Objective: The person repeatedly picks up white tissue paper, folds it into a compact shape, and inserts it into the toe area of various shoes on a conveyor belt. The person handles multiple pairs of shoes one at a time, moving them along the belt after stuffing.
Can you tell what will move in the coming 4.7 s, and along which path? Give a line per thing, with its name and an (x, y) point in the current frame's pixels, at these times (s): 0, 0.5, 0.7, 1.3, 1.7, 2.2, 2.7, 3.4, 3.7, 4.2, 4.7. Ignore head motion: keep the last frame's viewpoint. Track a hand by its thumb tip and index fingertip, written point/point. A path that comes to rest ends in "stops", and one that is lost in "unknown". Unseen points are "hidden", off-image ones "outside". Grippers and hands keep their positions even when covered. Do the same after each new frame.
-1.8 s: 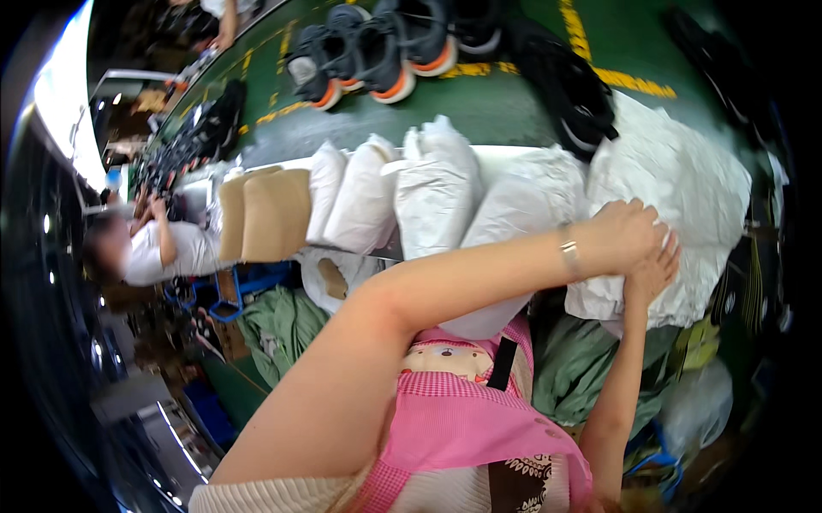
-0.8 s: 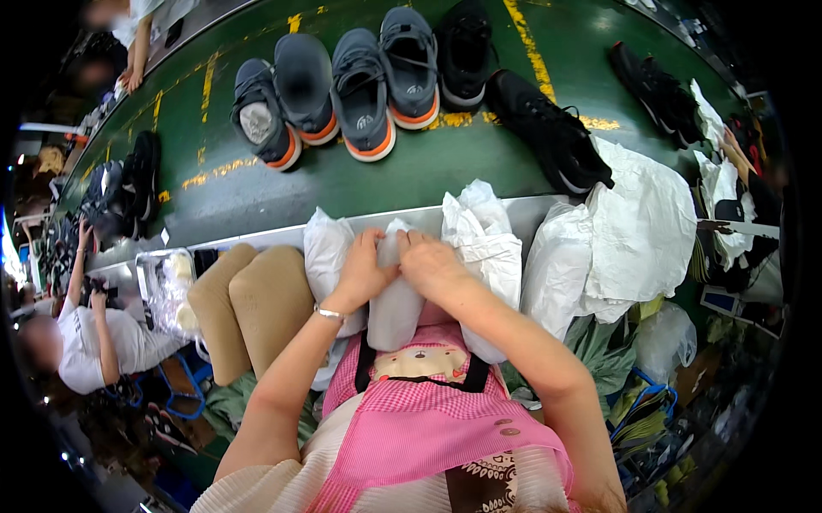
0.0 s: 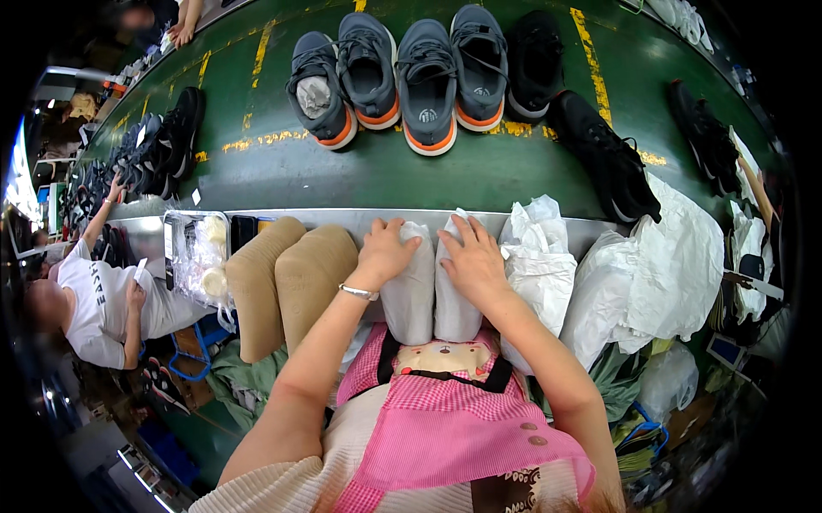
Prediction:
gray sneaker with orange heel: (320, 92) (312, 84) (321, 95) (362, 131) stops
gray sneaker with orange heel: (369, 71) (364, 71) (376, 86) (408, 96) stops
gray sneaker with orange heel: (426, 87) (424, 98) (431, 111) (488, 105) stops
gray sneaker with orange heel: (478, 68) (478, 81) (477, 96) (512, 68) stops
white tissue paper sheet: (674, 263) (674, 263) (674, 263) (674, 263) (674, 263) (664, 269) (684, 265) (720, 332) (665, 268) (634, 288) (654, 266)
tissue-covered toe insert: hidden hidden hidden (468, 287) (474, 277) (493, 327) (537, 342) (670, 292) hidden hidden hidden
stack of tissue-covered toe inserts: (407, 285) (463, 258) stops
stack of tissue-covered toe inserts: (457, 282) (469, 276) (469, 276) (467, 291) (522, 218) stops
left hand: (418, 245)/(398, 221) (371, 115)/(349, 93) (390, 120)/(369, 101) (459, 220)/(461, 217) (468, 228)/(470, 219) (480, 308)/(476, 277) (528, 335)/(528, 312) (697, 261)/(697, 256) (692, 261)/(701, 256) (686, 267)/(694, 262) (684, 264)/(691, 259)
right hand: (446, 264)/(444, 233) (434, 135)/(436, 100) (460, 144)/(458, 118) (463, 251)/(480, 218) (482, 232)/(485, 218) (667, 189)/(666, 173) (732, 205)/(734, 203) (770, 269)/(753, 267) (752, 225)/(718, 204) (734, 243)/(731, 230) (734, 242)/(750, 229)

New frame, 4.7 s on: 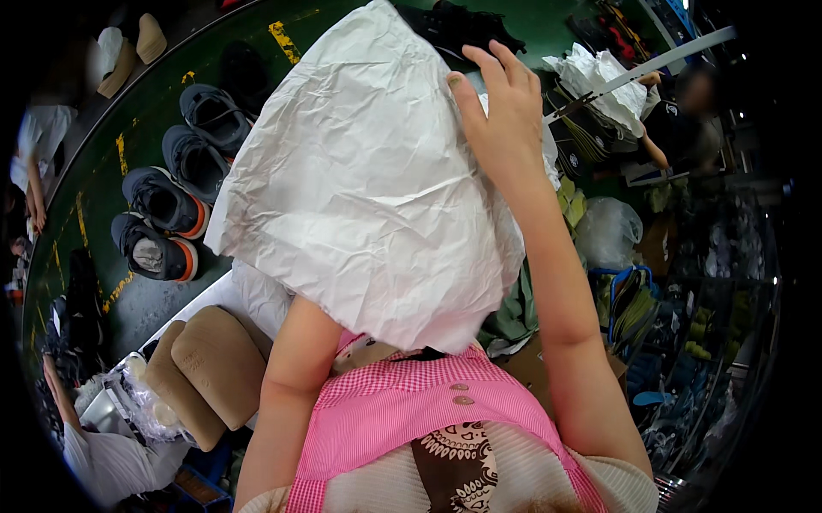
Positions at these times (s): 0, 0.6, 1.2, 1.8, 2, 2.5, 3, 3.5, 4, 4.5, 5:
white tissue paper sheet: (370, 186) (372, 163) (373, 184) (408, 149) (437, 136) (441, 143) (403, 149) (356, 106) (411, 128) (408, 121) (307, 141)
left hand: (375, 161)/(391, 146) (363, 139)/(381, 126) (369, 150)/(387, 137) (363, 163)/(353, 108) (394, 96)/(402, 73) (333, 118)/(357, 79) (285, 145)/(305, 103) (279, 132)/(331, 68) (404, 140)/(394, 118) (435, 157)/(405, 148) (314, 151)/(336, 144)
right hand: (449, 80)/(472, 50) (441, 134)/(439, 130) (416, 144)/(412, 106) (421, 98)/(449, 53) (401, 112)/(445, 41) (475, 70)/(433, 92) (452, 119)/(438, 89) (417, 170)/(417, 157) (464, 121)/(424, 122) (465, 124)/(442, 121) (361, 186)/(372, 136)

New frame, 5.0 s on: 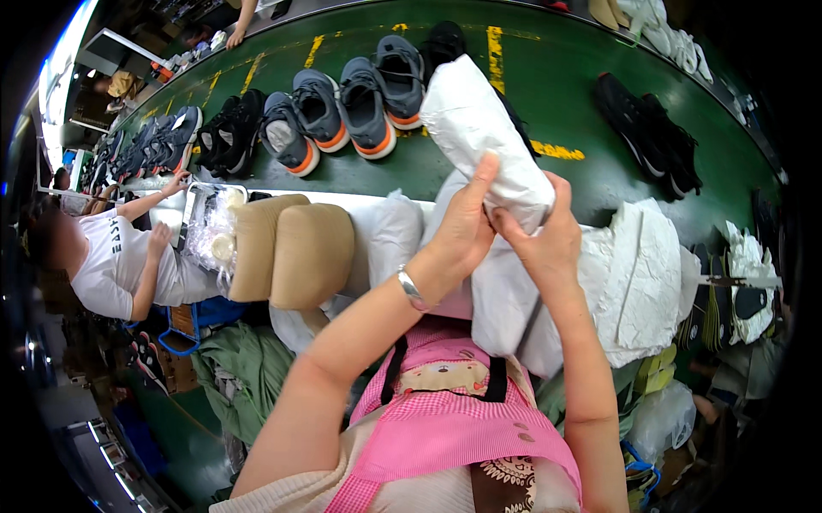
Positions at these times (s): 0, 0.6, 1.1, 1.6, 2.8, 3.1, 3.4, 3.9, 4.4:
gray sneaker with orange heel: (320, 110) (316, 92) (363, 88) (358, 92) (341, 111) (327, 103) (330, 115) (331, 114) (338, 123)
white tissue paper sheet: (485, 141) (585, 162) (448, 104) (375, 116) (362, 117) (354, 111) (344, 119) (346, 128) (342, 128)
left hand: (484, 154)/(509, 162) (346, 118)/(337, 109) (391, 130)/(384, 104) (358, 103)/(372, 87) (358, 148)/(358, 157) (309, 98)/(315, 104) (349, 102)/(348, 100) (330, 111)/(343, 100) (326, 107)/(334, 101)
right hand: (504, 212)/(542, 176) (582, 226)/(627, 211) (472, 144)/(504, 117) (399, 105)/(412, 116) (374, 115)/(406, 103) (364, 110)/(396, 98) (352, 123)/(371, 104) (350, 134)/(360, 96) (348, 127)/(352, 103)

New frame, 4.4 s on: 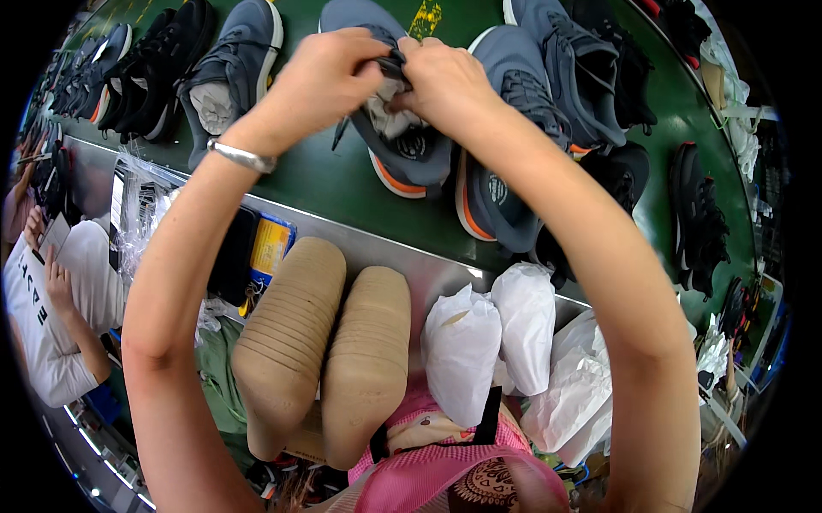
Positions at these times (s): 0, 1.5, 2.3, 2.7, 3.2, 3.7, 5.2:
gray sneaker with orange heel: (388, 103) (359, 75) stops
gray sneaker with orange heel: (514, 139) (514, 139) (519, 103) (625, 182) (640, 206) stops
gray sneaker with orange heel: (568, 71) (568, 71) (533, 54) (635, 176) (678, 217) stops
black sneaker: (623, 67) (623, 67) (619, 74) (661, 200) (700, 235) stops
black sneaker: (614, 186) (565, 186) (659, 139) (687, 225) (701, 246) stops
black sneaker with red accents: (688, 212) (688, 212) (688, 212) (702, 258) (701, 273) stops
black sneaker with red accents: (710, 233) (710, 233) (710, 233) (711, 266) (711, 278) stops
white tissue paper sheet: (389, 109) (358, 79) stops
white tissue paper sheet: hidden (654, 346) (654, 346) (654, 346) (654, 346) (654, 346) (681, 395)
tissue-covered toe insert: hidden hidden hidden hidden hidden (484, 358) (628, 426)
stack of tissue-covered toe inserts: (461, 353) (461, 353) (461, 353) (461, 353) (461, 353) (483, 363) (615, 393)
left hand: (370, 61)/(388, 49) (508, 212)/(553, 131) (553, 120)/(551, 98) (633, 219)/(636, 200) (601, 263)/(600, 244) (481, 324)/(478, 299) (652, 420)/(652, 388)
right hand: (394, 103)/(412, 58) (595, 205)/(618, 174) (602, 113)/(612, 111) (670, 219)/(676, 214) (631, 280)/(636, 260) (504, 336)/(509, 309) (686, 384)/(679, 380)

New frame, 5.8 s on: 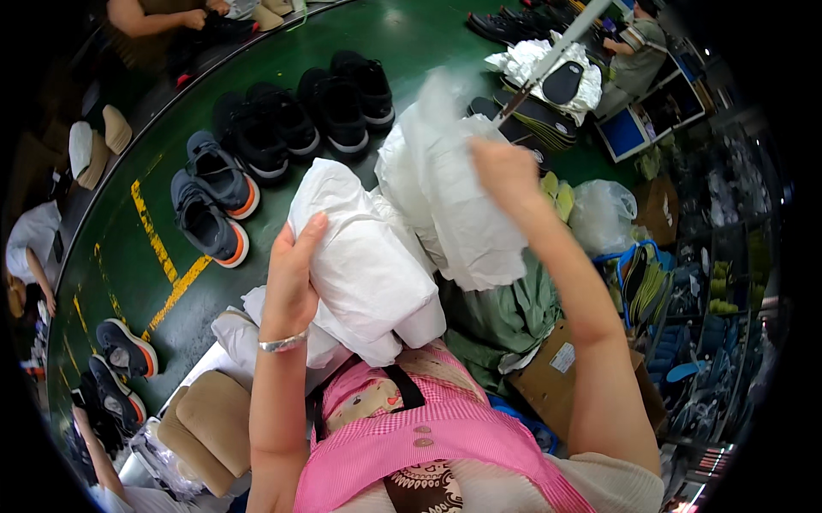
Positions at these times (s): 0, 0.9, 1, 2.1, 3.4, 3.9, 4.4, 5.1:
white tissue paper sheet: (462, 186) (506, 129) (517, 127) (381, 214) (377, 196) (328, 148) (344, 158) (328, 160)
tissue-covered toe insert: (360, 250) (430, 189) (439, 189) hidden hidden hidden hidden hidden
left hand: (323, 213)/(330, 201) (414, 161)/(414, 156) (427, 161)/(426, 155) (342, 184)/(353, 175) (324, 164)/(345, 142) (261, 150)/(284, 114) (322, 199)/(327, 160) (359, 199)/(342, 184)
right hand: (476, 155)/(478, 154) (536, 107)/(540, 108) (535, 114)/(538, 108) (408, 207)/(402, 135) (426, 114)/(390, 138) (397, 238)/(399, 211) (475, 194)/(429, 187) (398, 168)/(384, 168)

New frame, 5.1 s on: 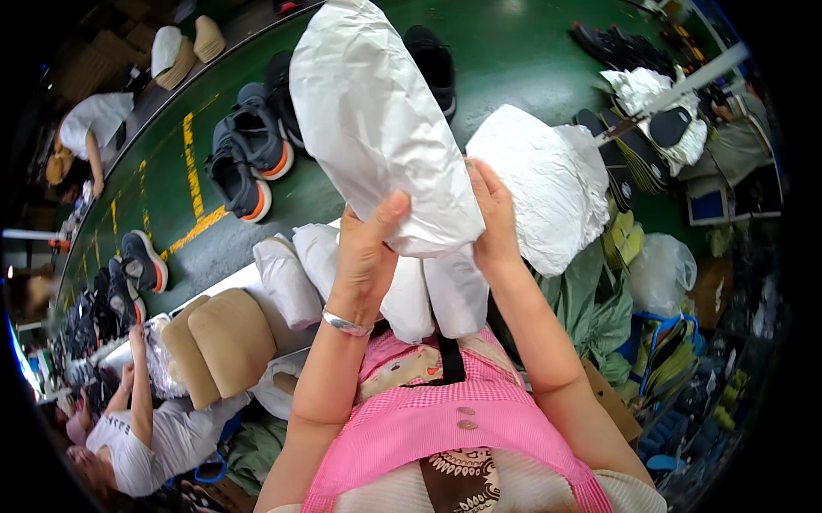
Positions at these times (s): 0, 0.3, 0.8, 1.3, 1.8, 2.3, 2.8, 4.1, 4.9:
gray sneaker with orange heel: (236, 176) (236, 176) (230, 172) (218, 156) (206, 188) (218, 189) (217, 182) (233, 178) (310, 142)
gray sneaker with orange heel: (261, 132) (261, 132) (261, 132) (261, 132) (261, 132) (261, 132) (261, 132) (240, 129) (344, 113)
white tissue paper sheet: (383, 135) (328, 143) (272, 173) (238, 205) (229, 192) (237, 190) (235, 186) (228, 184) (312, 142)
stack of tissue-covered toe inserts: (319, 256) (319, 256) (319, 256) (319, 256) (319, 256) (319, 256) (319, 256) (319, 256) (352, 243)
left hand: (400, 193)/(392, 166) (355, 184)/(358, 169) (234, 194)/(230, 176) (227, 168)/(218, 165) (236, 180)/(233, 177) (233, 178)/(233, 178) (231, 183)/(230, 177) (230, 190)/(221, 181) (304, 178)/(304, 197)
right hand: (462, 166)/(448, 160) (374, 221)/(403, 151) (310, 199)/(326, 161) (262, 214)/(280, 184) (246, 182)/(248, 162) (257, 198)/(257, 172) (242, 201)/(245, 176) (261, 180)/(259, 163) (346, 253)/(350, 214)

